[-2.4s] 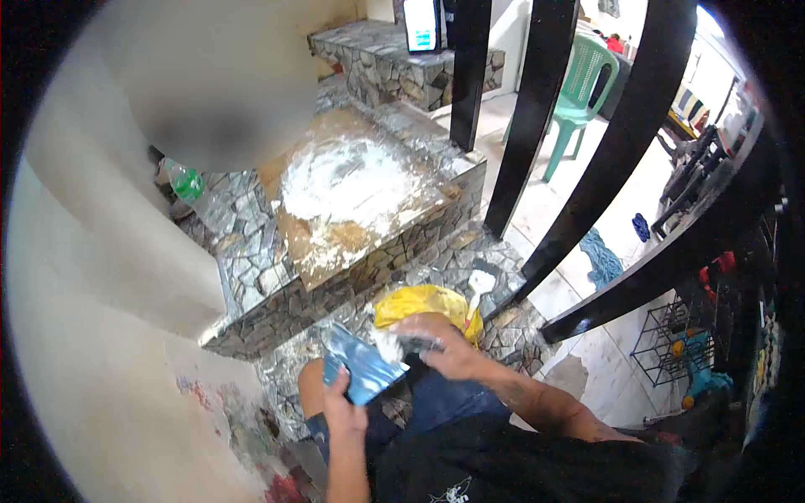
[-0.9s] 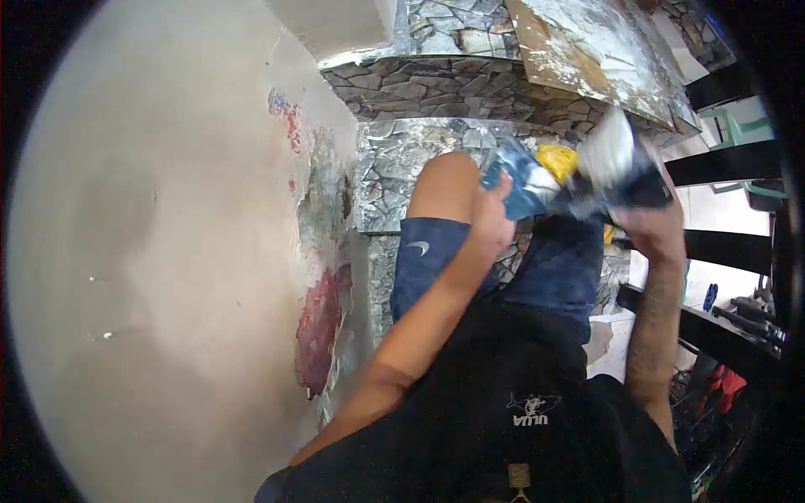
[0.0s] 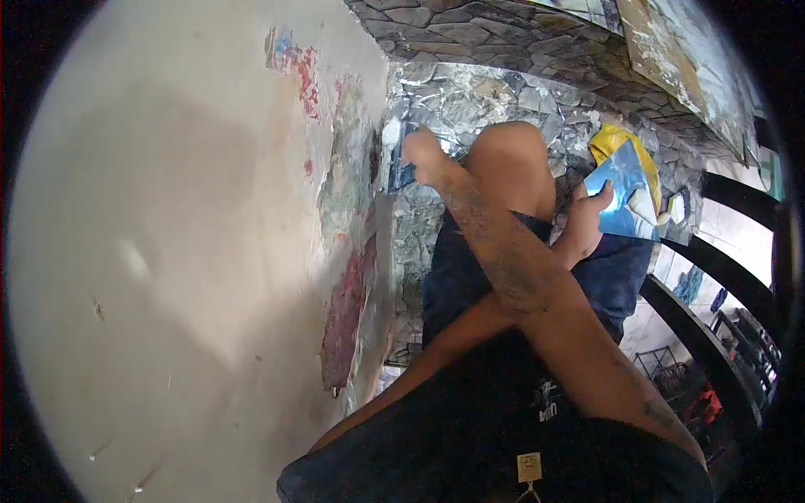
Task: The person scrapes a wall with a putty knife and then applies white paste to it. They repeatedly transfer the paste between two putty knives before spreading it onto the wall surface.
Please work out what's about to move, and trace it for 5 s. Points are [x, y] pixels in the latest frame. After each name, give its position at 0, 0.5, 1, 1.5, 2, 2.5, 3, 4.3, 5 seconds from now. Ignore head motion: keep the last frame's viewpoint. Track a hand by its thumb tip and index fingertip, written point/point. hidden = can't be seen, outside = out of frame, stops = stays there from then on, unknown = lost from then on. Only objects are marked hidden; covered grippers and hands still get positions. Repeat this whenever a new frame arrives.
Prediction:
shiny blue steel putty blade: [623, 199] [629, 203] [673, 268] [615, 190] [606, 177] [614, 192] [618, 194] [621, 199] [616, 194]
dark steel putty blade: [401, 156] [745, 286] [685, 274] [680, 271] [680, 311] [397, 48] [388, 49] [364, 63] [399, 105]
left hand: [610, 185]/[616, 183] [618, 188]/[621, 175] [667, 250]/[676, 240] [596, 184]/[600, 170] [588, 165]/[594, 165] [596, 183]/[597, 178] [597, 184]/[604, 183] [605, 189]/[610, 187] [600, 183]/[606, 179]
right hand: [402, 144]/[395, 130] [729, 320]/[762, 273] [670, 305]/[681, 278] [681, 312]/[697, 276] [689, 326]/[682, 299] [405, 69]/[390, 30] [393, 64]/[383, 31] [375, 92]/[367, 48] [398, 129]/[388, 79]

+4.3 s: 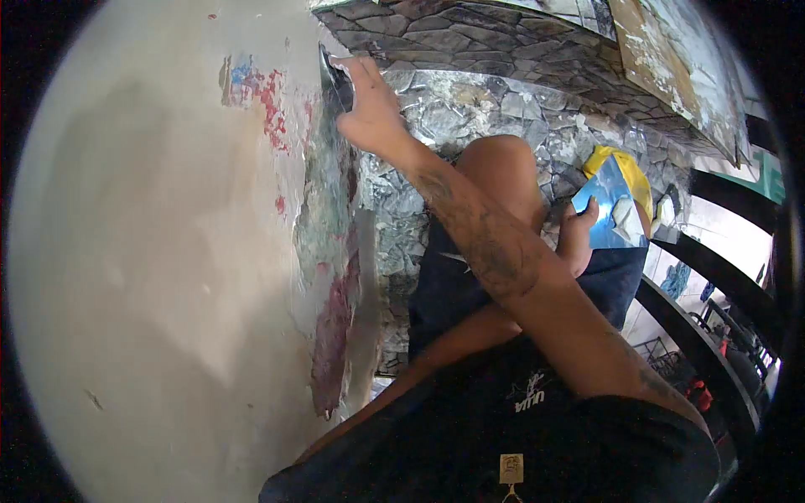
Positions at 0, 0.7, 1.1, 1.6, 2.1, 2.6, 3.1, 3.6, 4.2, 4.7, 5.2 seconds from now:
shiny blue steel putty blade: [609, 210] [604, 206] [607, 206] [608, 206] [608, 208] [610, 210] [600, 199] [645, 211] [687, 280] [611, 275] [611, 252]
dark steel putty blade: [336, 79] [374, 127] [345, 48] [333, 46] [328, 50] [320, 92] [342, 225] [708, 273] [718, 271] stops
left hand: [593, 200]/[598, 197] [587, 195]/[594, 190] [587, 196]/[592, 196] [589, 200]/[590, 197] [590, 201]/[592, 198] [592, 200]/[596, 196] [583, 188]/[583, 182] [637, 200]/[634, 183] [686, 266]/[688, 241] [602, 269]/[605, 253] [598, 250]/[599, 223]
right hand: [349, 111]/[338, 63] [373, 153]/[361, 100] [364, 77]/[347, 34] [346, 68]/[326, 29] [335, 75]/[327, 31] [328, 118]/[319, 71] [369, 259]/[335, 208] [701, 309]/[734, 267] [670, 281]/[681, 258] [716, 279]/[727, 268] [716, 297]/[721, 277]

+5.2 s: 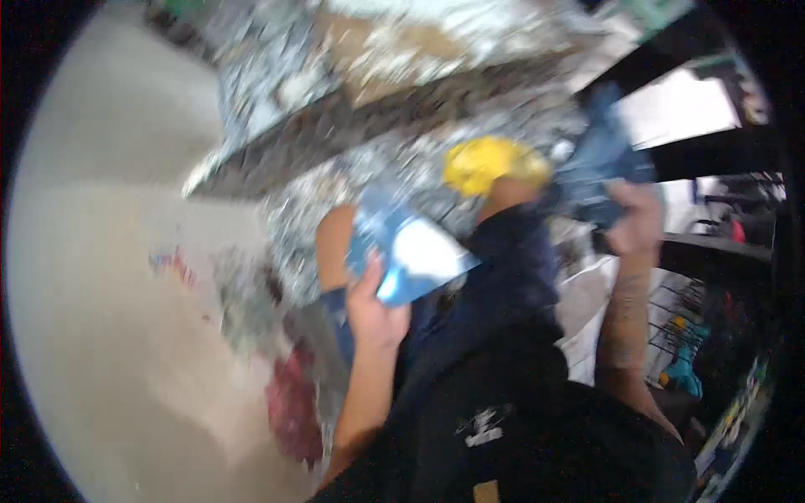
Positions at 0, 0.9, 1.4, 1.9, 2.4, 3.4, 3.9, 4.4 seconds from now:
shiny blue steel putty blade: [402, 249] [456, 269] [504, 208] [452, 240] [434, 238] [414, 252] [415, 280] [427, 299]
dark steel putty blade: [596, 161] [592, 203] [575, 106] [458, 143] [438, 144] [416, 159] [415, 167] [614, 129]
left hand: [373, 257]/[377, 235] [429, 264]/[437, 245] [470, 202]/[477, 178] [415, 233]/[416, 202] [407, 236]/[386, 202] [381, 249]/[370, 215] [363, 285]/[366, 241] [398, 294]/[417, 270]
right hand: [614, 192]/[607, 167] [599, 233]/[594, 184] [603, 109]/[592, 71] unknown

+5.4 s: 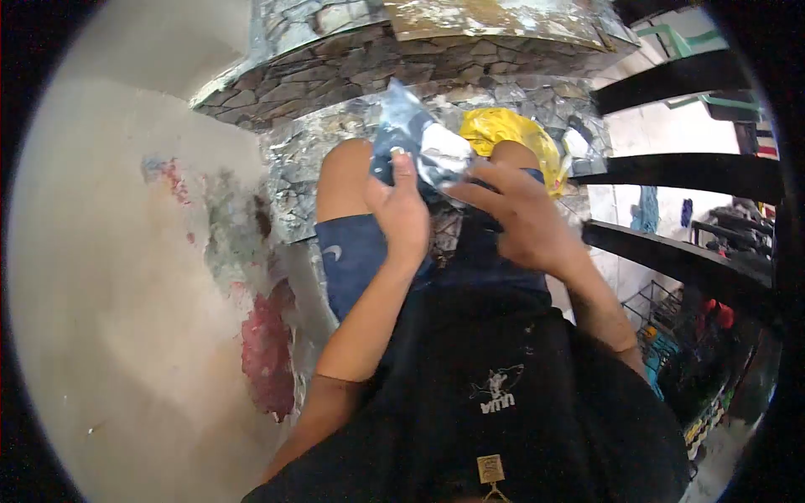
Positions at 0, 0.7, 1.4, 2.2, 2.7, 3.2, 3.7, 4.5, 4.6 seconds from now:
shiny blue steel putty blade: [419, 142] [445, 150] [444, 151] [448, 153] [441, 149] [400, 147] [451, 138] [441, 183] [443, 189]
dark steel putty blade: [460, 191] [219, 122] [203, 124] [196, 145] [189, 189] [550, 112] [547, 212] [515, 66] [412, 73]
left hand: [404, 148]/[416, 150] [417, 152]/[428, 148] [420, 147]/[431, 141] [425, 150]/[436, 145] [419, 147]/[425, 139] [387, 155]/[392, 141] [430, 135]/[440, 119] [425, 180]/[428, 174] [429, 184]/[432, 177]
right hand: [510, 223]/[456, 190] [235, 135]/[217, 111] [218, 135]/[198, 115] [208, 163]/[193, 133] [203, 205]/[183, 172] [590, 194]/[592, 57] [536, 241]/[534, 212] [537, 68]/[525, 39] [430, 80]/[421, 39]

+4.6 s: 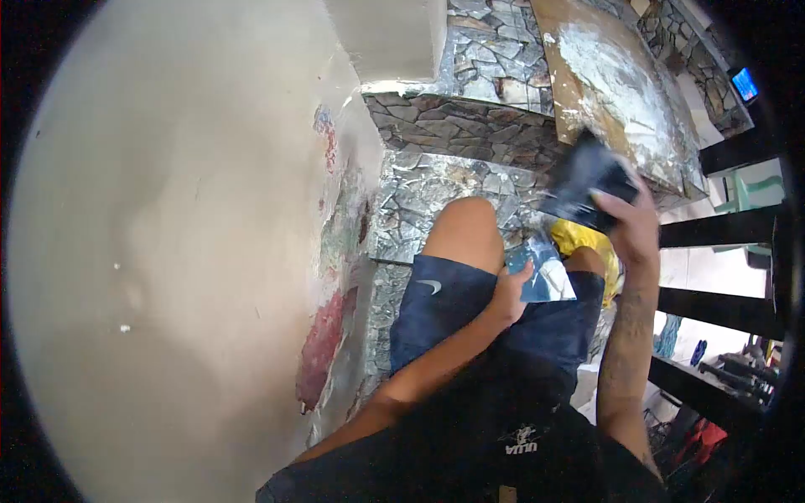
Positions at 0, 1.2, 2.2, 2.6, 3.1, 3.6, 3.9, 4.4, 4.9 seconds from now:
shiny blue steel putty blade: [540, 269] [548, 264] [526, 243] [561, 228] [546, 209] [520, 203] [551, 248] [551, 248] [554, 234]
dark steel putty blade: [587, 182] [358, 113] [679, 252] [614, 288] [594, 259] [643, 244] [393, 113] [364, 94] [380, 125]
left hand: [532, 261]/[534, 256] [538, 258]/[539, 259] [512, 238]/[515, 227] [554, 220]/[556, 210] [533, 212]/[532, 209] [509, 202]/[508, 204] [537, 240]/[533, 235] [545, 241]/[538, 234] [541, 234]/[530, 224]
right hand: [600, 195]/[599, 161] [360, 130]/[364, 99] [669, 288]/[691, 226] [604, 301]/[613, 271] [605, 289]/[595, 247] [647, 284]/[661, 218] [400, 131]/[397, 94] [367, 116]/[370, 80] [394, 142]/[384, 102]

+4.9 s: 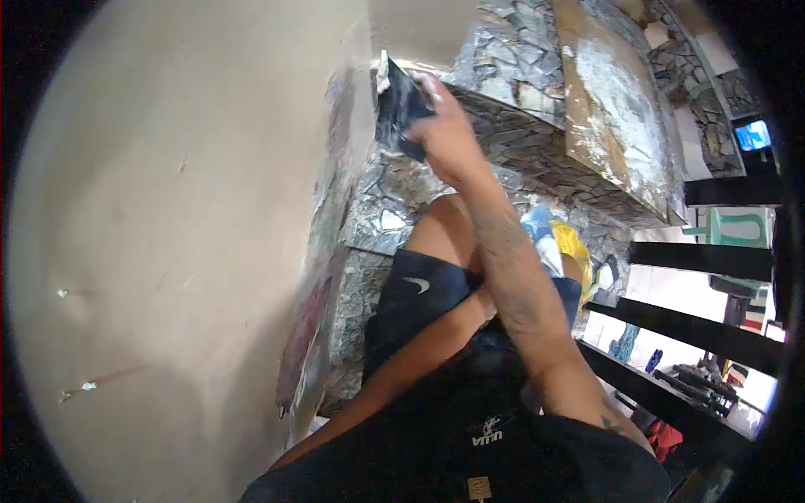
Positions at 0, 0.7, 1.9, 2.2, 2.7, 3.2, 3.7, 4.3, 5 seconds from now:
shiny blue steel putty blade: [542, 241] [570, 255] [567, 280] [566, 280] [537, 276] [540, 261] [539, 253] [538, 256] [537, 261]
dark steel putty blade: [401, 108] [601, 300] [578, 352] [570, 345] [667, 212] [456, 93] [397, 33] [381, 34] [372, 34]
left hand: [531, 241]/[518, 229] [565, 243]/[566, 235] [575, 267]/[577, 259] [575, 266]/[577, 259] [537, 259]/[539, 262] [529, 262]/[529, 258] [531, 256]/[526, 256] [535, 255]/[525, 258] [535, 260]/[514, 265]
right hand: [415, 130]/[410, 83] [595, 316]/[608, 289] [591, 376]/[589, 362] [587, 364]/[582, 357] [673, 226]/[672, 206] [457, 112]/[471, 90] [397, 56]/[406, 30] [381, 57]/[385, 32] [368, 63]/[374, 36]

